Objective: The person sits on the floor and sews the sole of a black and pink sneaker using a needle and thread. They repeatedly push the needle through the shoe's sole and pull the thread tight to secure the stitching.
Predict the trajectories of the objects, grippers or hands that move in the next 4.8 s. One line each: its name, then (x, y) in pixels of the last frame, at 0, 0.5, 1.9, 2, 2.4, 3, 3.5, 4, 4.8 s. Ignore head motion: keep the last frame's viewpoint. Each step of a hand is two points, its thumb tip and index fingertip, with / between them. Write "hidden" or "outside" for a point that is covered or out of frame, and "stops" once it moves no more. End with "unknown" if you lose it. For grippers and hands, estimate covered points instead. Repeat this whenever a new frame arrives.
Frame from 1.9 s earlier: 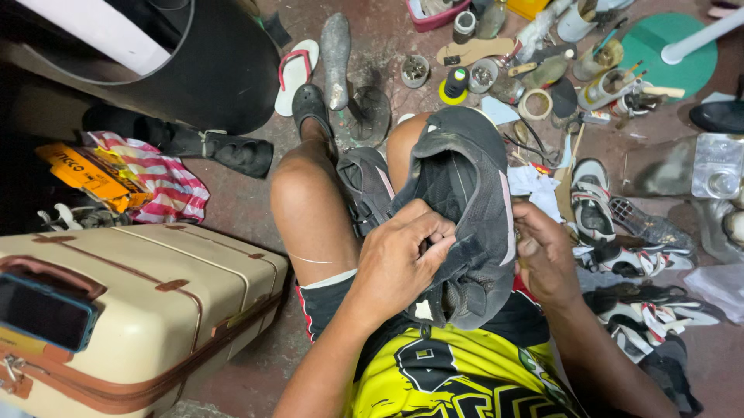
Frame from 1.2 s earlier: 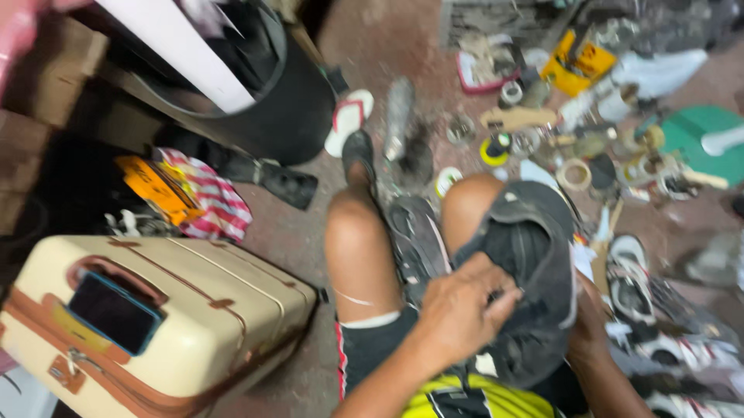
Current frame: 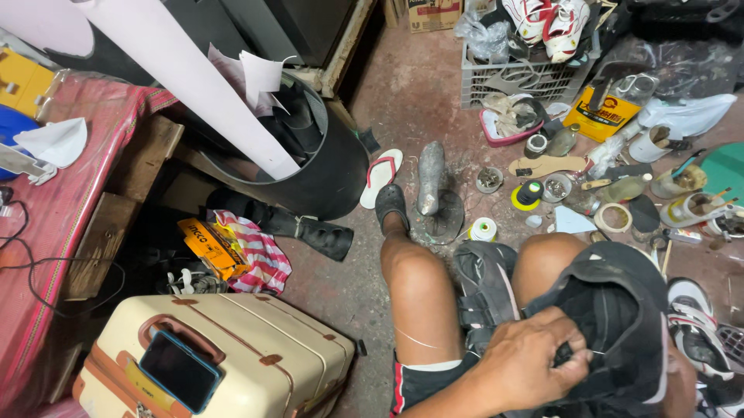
black and pink sneaker: (607, 325) (600, 338) (580, 303) (563, 292) (541, 277) (524, 276) (534, 259) (420, 283) (372, 297)
wooden-handled sewing awl needle: hidden hidden hidden hidden (621, 317) (613, 323) (606, 301) (503, 330) (421, 314)
white sewing thread: (416, 341) (464, 352) (435, 303) (433, 299) (448, 280) (455, 288) (440, 266) hidden hidden
left hand: (587, 363)/(573, 353) (617, 360)/(606, 355) (572, 311)/(571, 305) (556, 305)/(553, 299) (545, 295)/(535, 290) (401, 276)/(402, 272) (512, 289)/(536, 264) (428, 309)/(430, 286) (396, 302)/(392, 282)
right hand: (667, 343)/(643, 319) (638, 360)/(613, 335) (639, 325)/(612, 308) (617, 325)/(599, 320) (615, 318)/(616, 334) (587, 327)/(590, 324) (598, 313)/(588, 304) (497, 349)/(482, 308) (445, 320)/(421, 304)

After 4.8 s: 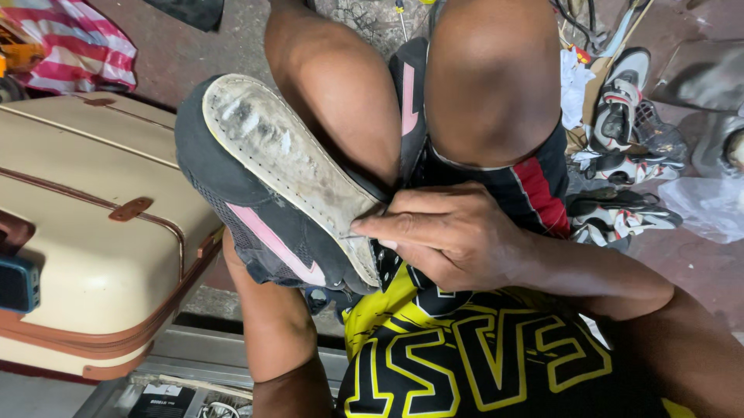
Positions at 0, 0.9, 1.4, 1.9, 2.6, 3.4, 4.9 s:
black and pink sneaker: (277, 192) (278, 177) (309, 162) (344, 133) (386, 110) (388, 111) (393, 107)
wooden-handled sewing awl needle: (360, 236) (375, 220) (408, 200) (446, 172) hidden hidden hidden
left hand: (313, 180)/(305, 152) (331, 211)/(323, 176) (333, 216)/(334, 175) (340, 198)/(343, 152) (371, 197)/(378, 144) (360, 189)/(360, 158) (402, 159)/(401, 145)
right hand: (396, 239)/(362, 223) (408, 229)/(373, 206) (448, 218)/(412, 191) (486, 180)/(450, 166) (495, 162)/(473, 144) (492, 152)/(476, 151) (477, 182)/(454, 147)

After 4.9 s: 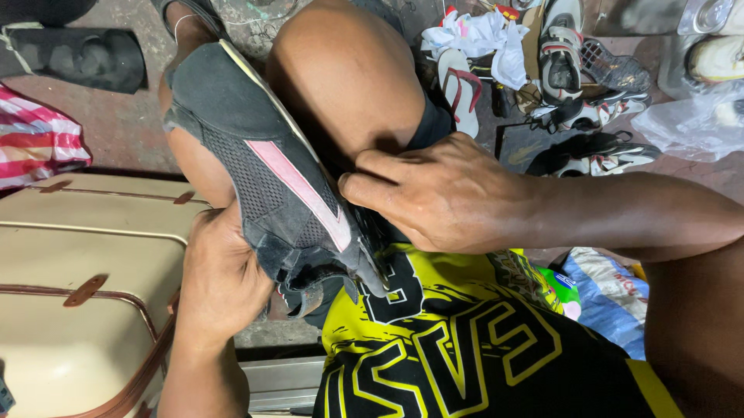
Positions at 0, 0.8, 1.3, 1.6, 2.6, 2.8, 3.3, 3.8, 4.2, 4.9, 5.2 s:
black and pink sneaker: (273, 174) (271, 165) (259, 167) (256, 165) (253, 179) (256, 182) (254, 169) stops
wooden-handled sewing awl needle: hidden (343, 188) (332, 185) (327, 184) (382, 173) (381, 188) (387, 189) (393, 192) (387, 171) (404, 158) (404, 157)
white sewing thread: hidden hidden hidden hidden (320, 193) (319, 194) (331, 196) (345, 192) (343, 185) (334, 190) (336, 188)
left hand: (296, 221)/(295, 206) (289, 223)/(293, 210) (286, 217)/(290, 203) (286, 220)/(288, 207) (194, 201)/(200, 184) (149, 233)/(148, 221) (321, 214)/(304, 190) (335, 200)/(327, 185) (323, 199)/(318, 190) (332, 202)/(317, 184) (337, 210)/(319, 189)
right hand: (388, 214)/(352, 190) (347, 206)/(370, 179) (337, 201)/(383, 173) (360, 204)/(354, 178) (373, 198)/(395, 173) (343, 205)/(347, 179) (358, 195)/(360, 189) (360, 194)/(363, 187) (365, 192)/(374, 190) (348, 179)/(360, 173) (350, 177)/(361, 172)

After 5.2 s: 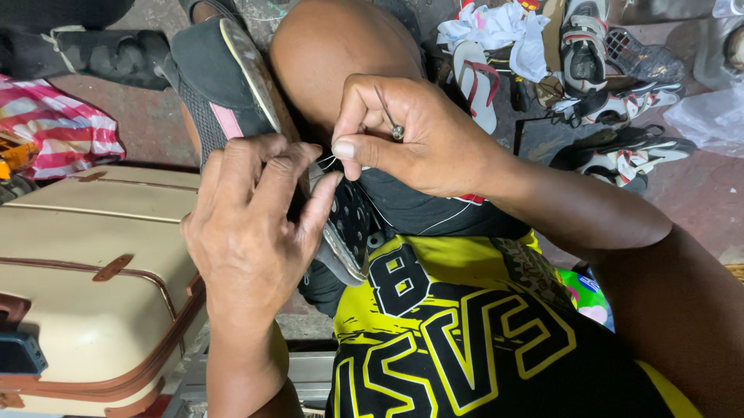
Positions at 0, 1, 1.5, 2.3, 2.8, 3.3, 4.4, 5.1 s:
black and pink sneaker: (250, 139) (252, 143) (252, 143) (252, 143) (252, 143) (258, 163) (260, 160) (254, 164)
wooden-handled sewing awl needle: (395, 130) (371, 151) (339, 203) (475, 146) (377, 210) (414, 153) (378, 169) (391, 154)
white sewing thread: (327, 160) (316, 191) (364, 231) (345, 102) (330, 136) (340, 128) (338, 144) (342, 183)
left hand: (328, 182)/(308, 159) (280, 213)/(262, 157) (382, 237)/(274, 130) (392, 248)/(258, 126) (387, 241)/(267, 125) (224, 173)/(232, 152) (235, 196)/(221, 171) (181, 176)/(201, 185)
right hand: (341, 150)/(352, 146) (345, 200)/(344, 200) (326, 189)/(332, 175) (467, 123)/(451, 122) (398, 199)/(369, 153) (407, 189)/(372, 111) (357, 231)/(330, 111) (364, 177)/(375, 172)

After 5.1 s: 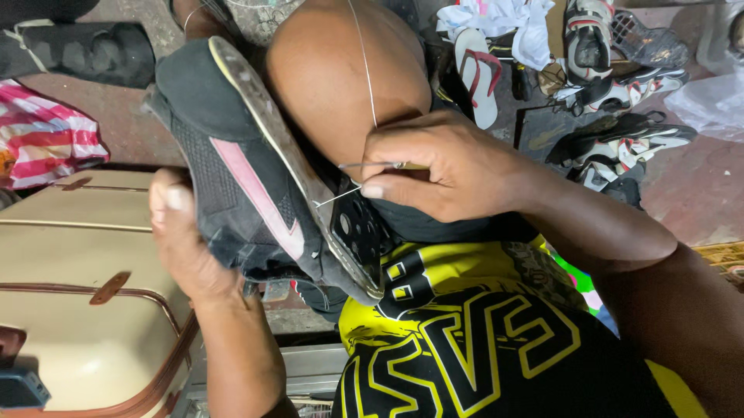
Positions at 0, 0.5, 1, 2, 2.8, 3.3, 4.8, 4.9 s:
black and pink sneaker: (258, 174) (266, 167) (278, 166) (273, 172) (270, 169) (268, 160) stops
wooden-handled sewing awl needle: (401, 166) (425, 140) (400, 123) (439, 109) (327, 188) (322, 186) hidden hidden
white sewing thread: (349, 192) (384, 159) (347, 194) (360, 157) (350, 109) stops
left hand: (183, 191)/(204, 197) (248, 195)/(255, 188) (277, 211)/(281, 194) (264, 211)/(259, 172) (276, 209)/(251, 149) (268, 217)/(256, 159) (288, 218)/(298, 200) (288, 214)/(296, 198)
right hand: (374, 190)/(384, 183) (417, 121)/(404, 145) (392, 118)/(400, 151) (428, 69)/(389, 96) (359, 198)/(327, 179) (377, 210)/(332, 178) (357, 198)/(323, 179) (348, 192)/(329, 181)

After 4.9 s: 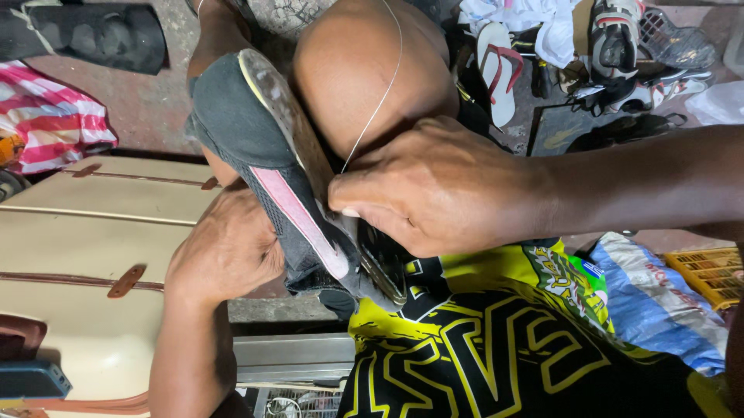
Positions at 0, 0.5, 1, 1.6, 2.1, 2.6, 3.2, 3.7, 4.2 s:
black and pink sneaker: (285, 186) (286, 179) (303, 205) (319, 197) (314, 205) (306, 203) (306, 206) (293, 191) (283, 203)
wooden-handled sewing awl needle: hidden hidden (364, 215) (374, 198) (361, 219) (354, 213) (346, 211) (352, 182) (373, 201)
white sewing thread: (370, 122) (374, 108) (377, 138) (266, 236) (379, 135) (368, 130) (369, 133) (348, 137) (355, 152)
left hand: (304, 231)/(311, 215) (311, 220)/(313, 207) (149, 213)/(136, 214) (229, 253)/(236, 252) (281, 207)/(299, 193) (300, 210)/(312, 200) (301, 217)/(310, 211) (283, 209)/(293, 199) (361, 252)/(337, 239)
right hand: (367, 217)/(348, 206) (357, 212)/(350, 196) (378, 213)/(362, 207) (383, 204)/(372, 199) (380, 219)/(361, 208) (375, 226)/(358, 210) (353, 221)/(368, 200) (371, 190)/(419, 166) (389, 210)/(427, 196)

